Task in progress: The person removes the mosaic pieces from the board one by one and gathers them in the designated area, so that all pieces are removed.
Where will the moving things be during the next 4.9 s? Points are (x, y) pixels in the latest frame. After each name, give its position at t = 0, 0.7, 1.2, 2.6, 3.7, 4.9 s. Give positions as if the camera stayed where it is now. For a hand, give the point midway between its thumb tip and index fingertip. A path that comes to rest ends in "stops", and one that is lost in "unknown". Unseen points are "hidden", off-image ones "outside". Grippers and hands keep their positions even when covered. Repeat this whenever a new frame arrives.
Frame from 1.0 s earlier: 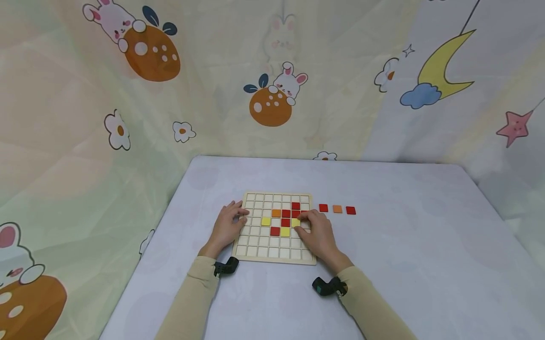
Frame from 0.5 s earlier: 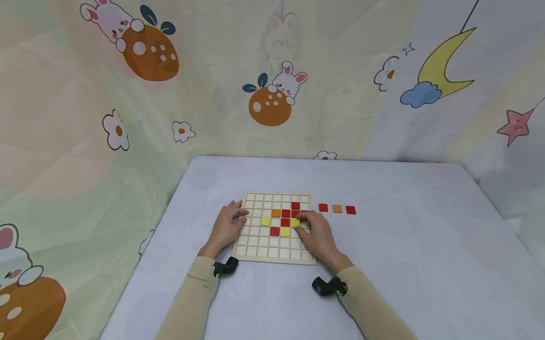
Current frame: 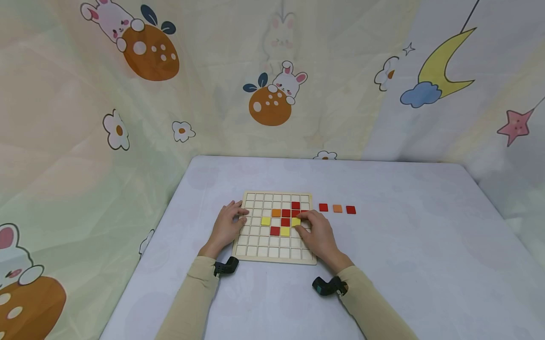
yellow square mosaic tile: (295, 222) (310, 216) (323, 213) stops
right hand: (298, 223) (312, 218) (326, 214) (328, 218) (328, 215) (290, 226)

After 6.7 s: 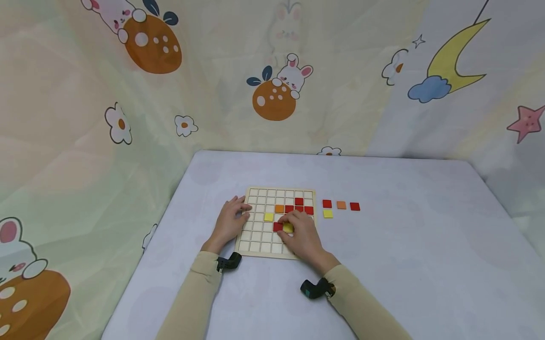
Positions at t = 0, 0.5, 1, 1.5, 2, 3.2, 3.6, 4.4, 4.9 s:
red square mosaic tile: (278, 227) (278, 227) (279, 225) (283, 222) (297, 217) (326, 209) (336, 208) (346, 211) (346, 214)
right hand: (279, 229) (279, 228) (281, 226) (285, 224) (299, 217) (330, 209) (339, 208) (351, 211) (352, 214)

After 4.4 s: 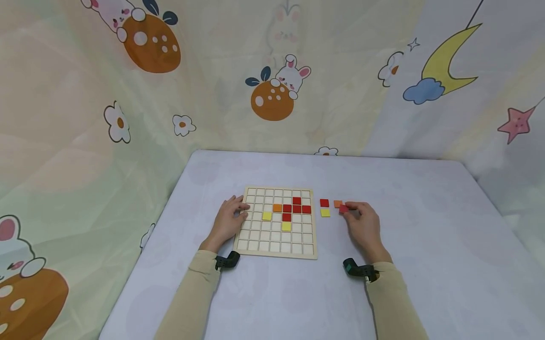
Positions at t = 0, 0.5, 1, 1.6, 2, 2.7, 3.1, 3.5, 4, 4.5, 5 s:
right hand: (348, 210) (349, 213) (348, 214) (347, 214) (346, 215) (343, 211) (329, 214) (317, 218) (300, 224) (291, 227) (289, 229)

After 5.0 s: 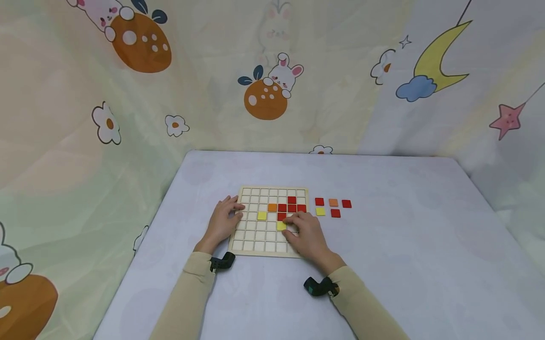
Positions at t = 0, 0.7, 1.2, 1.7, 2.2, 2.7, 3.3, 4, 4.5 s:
yellow square mosaic tile: (281, 226) (281, 225) (280, 225) (282, 224) (292, 220) (308, 213) (328, 209) (345, 208) (348, 209)
right hand: (284, 228) (283, 228) (282, 227) (283, 225) (293, 221) (309, 215) (331, 209) (348, 209) (353, 210)

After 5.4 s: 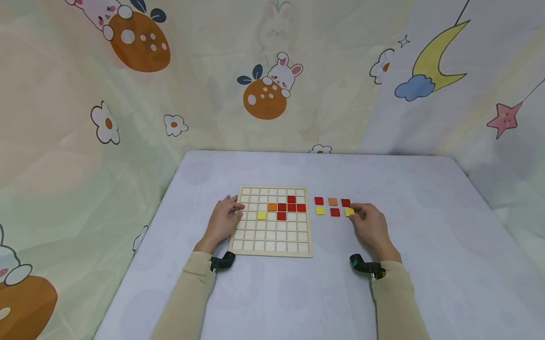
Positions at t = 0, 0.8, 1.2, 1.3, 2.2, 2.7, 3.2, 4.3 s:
right hand: (354, 212) (356, 211) (357, 208) (354, 207) (330, 210) (323, 212) (314, 214) (292, 221)

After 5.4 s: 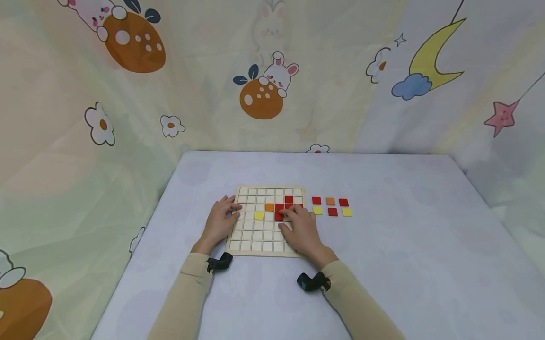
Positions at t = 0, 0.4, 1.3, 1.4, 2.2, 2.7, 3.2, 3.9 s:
red square mosaic tile: (278, 216) (278, 216) (278, 216) (278, 216) (284, 216) (292, 216) (300, 217) (316, 218)
right hand: (280, 219) (281, 218) (280, 216) (280, 216) (286, 216) (294, 215) (302, 217) (319, 218)

